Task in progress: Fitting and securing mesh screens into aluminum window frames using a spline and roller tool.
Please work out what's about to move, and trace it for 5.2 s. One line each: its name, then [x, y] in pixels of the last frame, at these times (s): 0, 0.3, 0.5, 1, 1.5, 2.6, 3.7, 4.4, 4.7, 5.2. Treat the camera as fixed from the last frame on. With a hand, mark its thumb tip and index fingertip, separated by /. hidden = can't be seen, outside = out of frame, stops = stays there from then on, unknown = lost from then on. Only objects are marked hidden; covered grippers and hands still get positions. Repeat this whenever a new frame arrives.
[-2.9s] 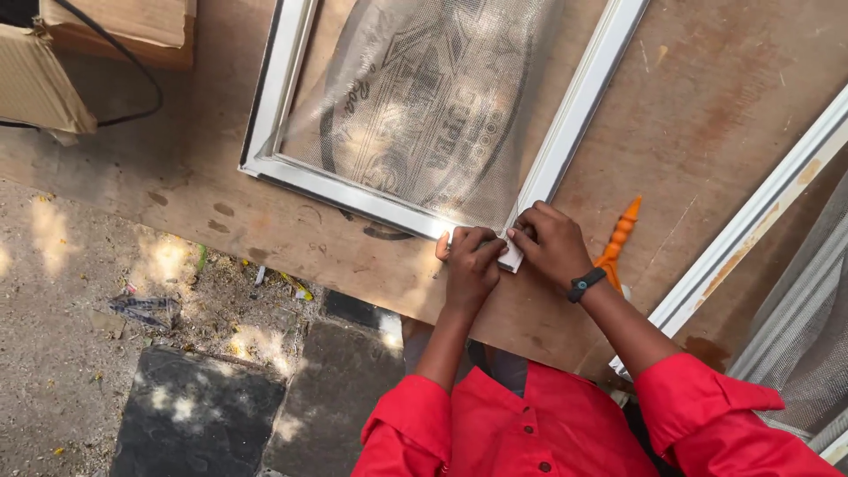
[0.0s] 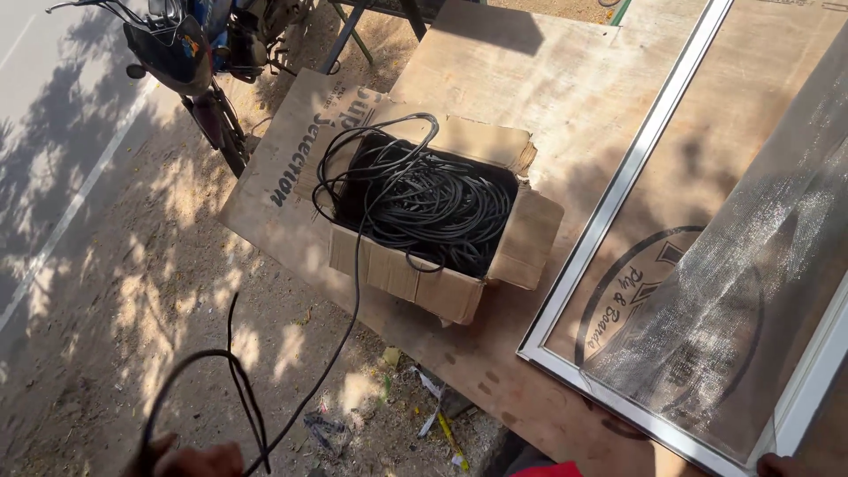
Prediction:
black rubber spline cord: [285, 427] [512, 400] [486, 403] [482, 364] [432, 370] [602, 403] [589, 419] [553, 387] stops
left hand: [227, 398]/[238, 373] outside [554, 473]/[543, 461] [430, 396]/[433, 394] [491, 446]/[505, 406] outside [709, 445]/[720, 437] [704, 443]/[733, 443] [704, 442]/[731, 445] [708, 435]/[728, 441]

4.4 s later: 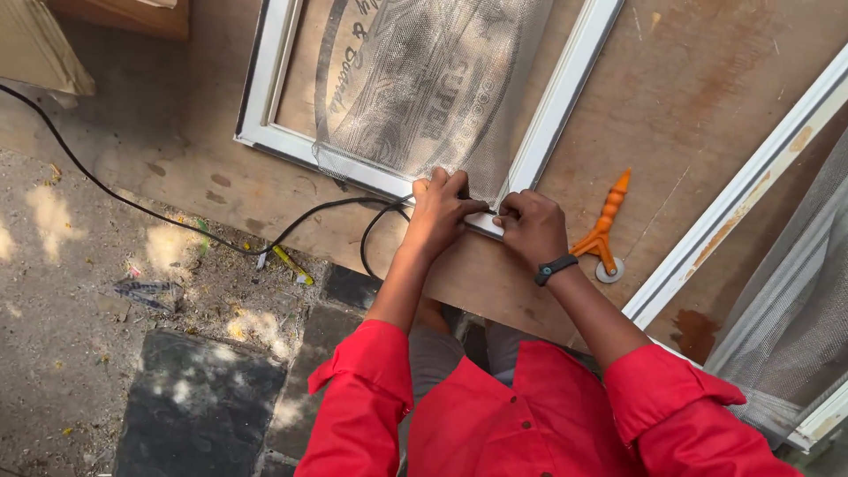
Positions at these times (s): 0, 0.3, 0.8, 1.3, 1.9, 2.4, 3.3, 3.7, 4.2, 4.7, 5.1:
orange spline roller: [603, 228] [603, 228] [598, 220] [622, 214] [516, 196] [480, 199] [561, 190] [506, 218] [509, 221] [500, 223] [541, 223]
left hand: [462, 215]/[485, 206] [462, 215]/[486, 209] [465, 206]/[484, 206] [466, 214]/[484, 213] [474, 212]/[485, 210] [475, 214]/[480, 207] [475, 219]/[483, 214] [477, 218]/[483, 215] [481, 221]/[486, 215] [488, 216]/[491, 215] [476, 222]/[483, 217]
right hand: [496, 217]/[505, 214] [496, 216]/[502, 214] [593, 218]/[614, 222] [593, 219]/[589, 193] [498, 212]/[504, 202] [480, 214]/[488, 207] [525, 191]/[526, 191] [494, 224]/[492, 214] [496, 224]/[491, 215] [496, 227]/[496, 221] [518, 226]/[516, 216]

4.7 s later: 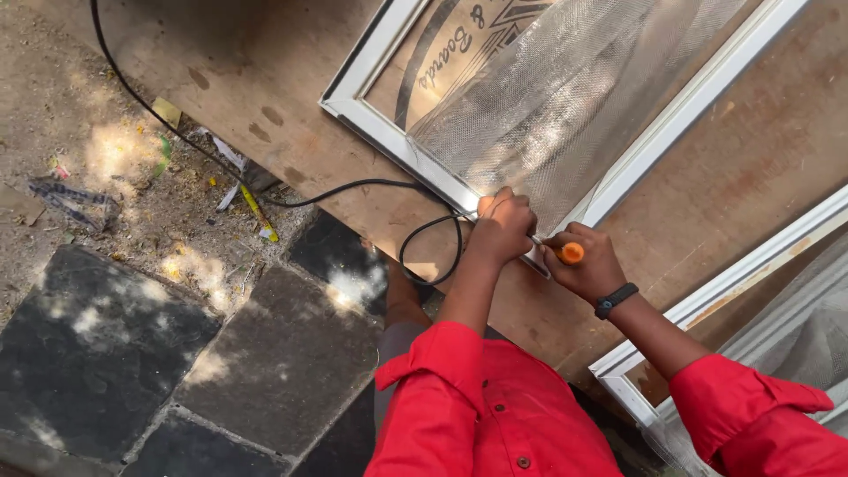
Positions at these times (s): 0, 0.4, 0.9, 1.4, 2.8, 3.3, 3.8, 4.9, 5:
orange spline roller: [566, 252] [627, 268] [568, 253] [574, 242] [556, 228] [531, 207] [521, 198] [506, 188] [516, 206]
black rubber spline cord: [364, 183] [357, 189] [370, 179] [361, 178] [357, 184] [364, 183] [358, 171] [317, 173] [315, 179]
left hand: [526, 236]/[530, 236] [517, 239]/[526, 236] [497, 198]/[487, 199] [483, 186]/[472, 169] [474, 181]/[469, 167] [474, 182]/[470, 167] [470, 171]/[468, 153] [407, 127]/[397, 128] [408, 125]/[393, 126]
right hand: [546, 251]/[546, 245] [584, 260]/[582, 250] [547, 251]/[548, 246] [551, 242]/[551, 238] [526, 225]/[537, 222] [508, 211]/[518, 206] [495, 198]/[497, 192] [486, 194]/[487, 190] [491, 200]/[491, 195]

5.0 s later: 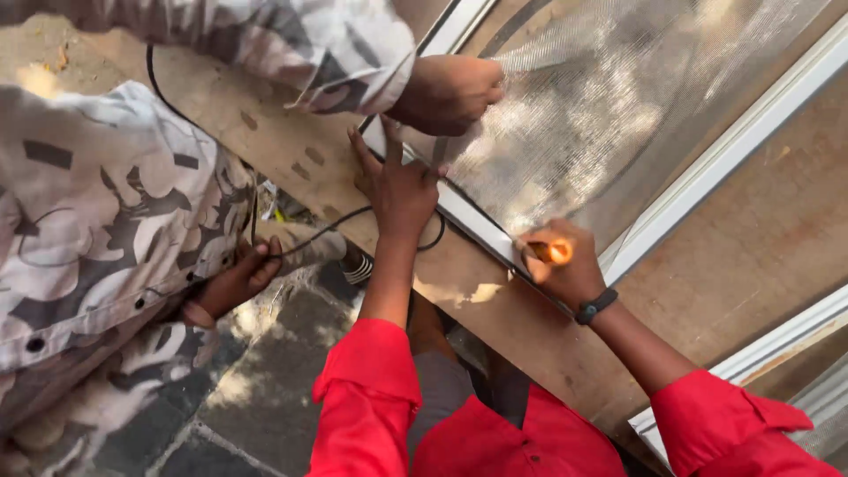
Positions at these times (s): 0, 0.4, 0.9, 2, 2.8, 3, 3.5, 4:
orange spline roller: [553, 250] [568, 264] [561, 260] [528, 210] [514, 256] [512, 253] [510, 253] [517, 249]
black rubber spline cord: [355, 213] [353, 217] [348, 214] [350, 214] [343, 225] [352, 228] [402, 197] [437, 254]
left hand: [448, 166]/[433, 166] [443, 168]/[419, 146] [439, 166]/[413, 159] [432, 170]/[404, 143] [442, 188]/[436, 186] [431, 159]/[420, 165] [379, 143]/[373, 150] [432, 265]/[418, 276]
right hand: [527, 244]/[527, 238] [528, 251]/[529, 245] [523, 247]/[525, 242] [492, 221]/[496, 216] [490, 237]/[488, 229] [487, 235]/[486, 225] [487, 232]/[488, 225] [494, 228]/[494, 221]

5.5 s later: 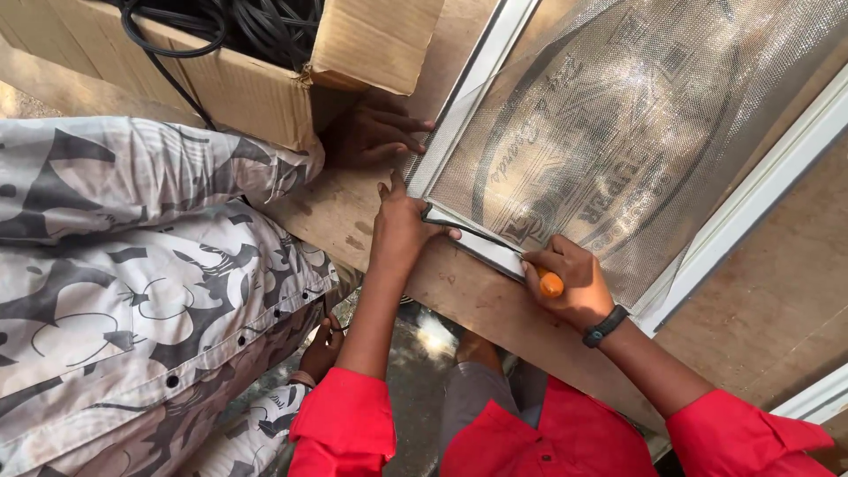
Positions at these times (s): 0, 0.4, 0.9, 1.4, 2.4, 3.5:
orange spline roller: [549, 282] [552, 281] [559, 279] [544, 271] [532, 272] [463, 209]
black rubber spline cord: [444, 225] [440, 206] [390, 265] [381, 269] [384, 274] [417, 198]
left hand: [455, 234]/[431, 215] [462, 210]/[425, 219] [429, 188]/[419, 202] [424, 189]/[421, 198] [425, 193]/[422, 203] [425, 193]/[412, 200]
right hand: [528, 265]/[527, 257] [529, 263]/[528, 255] [531, 265]/[529, 255] [513, 256]/[511, 248] [497, 256]/[495, 247] [446, 217]/[448, 210]

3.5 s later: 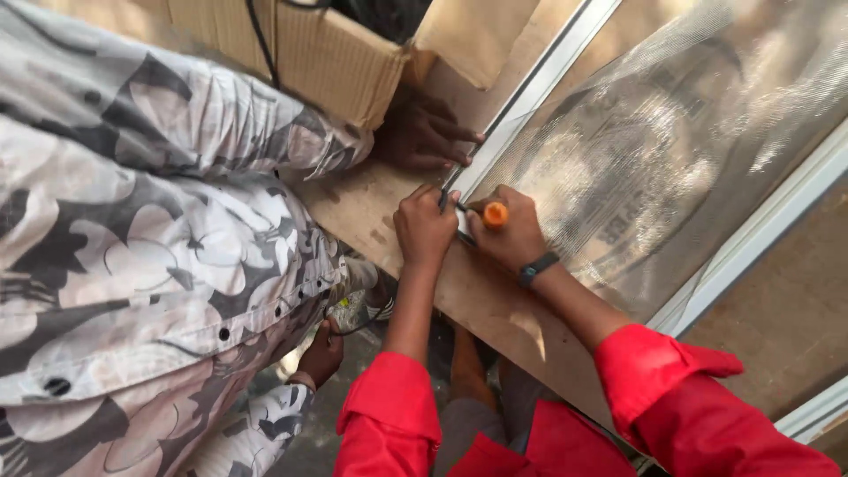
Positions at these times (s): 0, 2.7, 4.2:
black rubber spline cord: [448, 201] [433, 151] [433, 151]
open cardboard box: [338, 50] [338, 50] outside
left hand: [456, 197]/[442, 203] outside outside

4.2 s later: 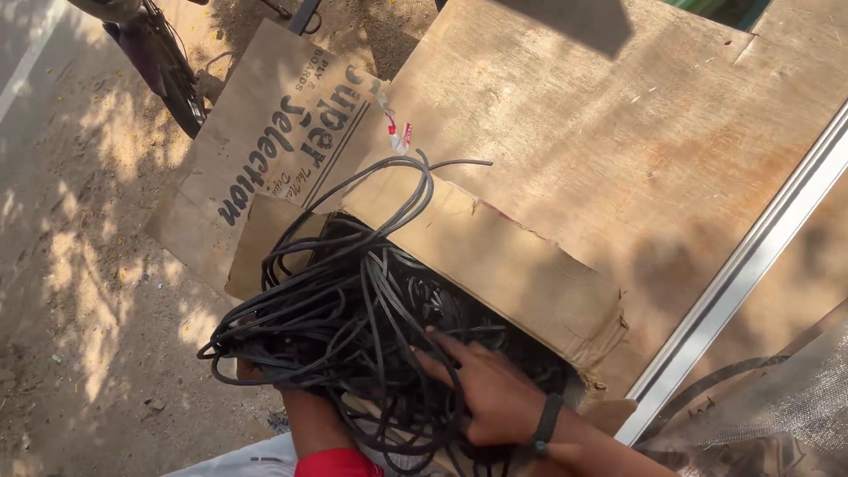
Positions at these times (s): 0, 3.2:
right hand: [459, 418]/[412, 347] outside

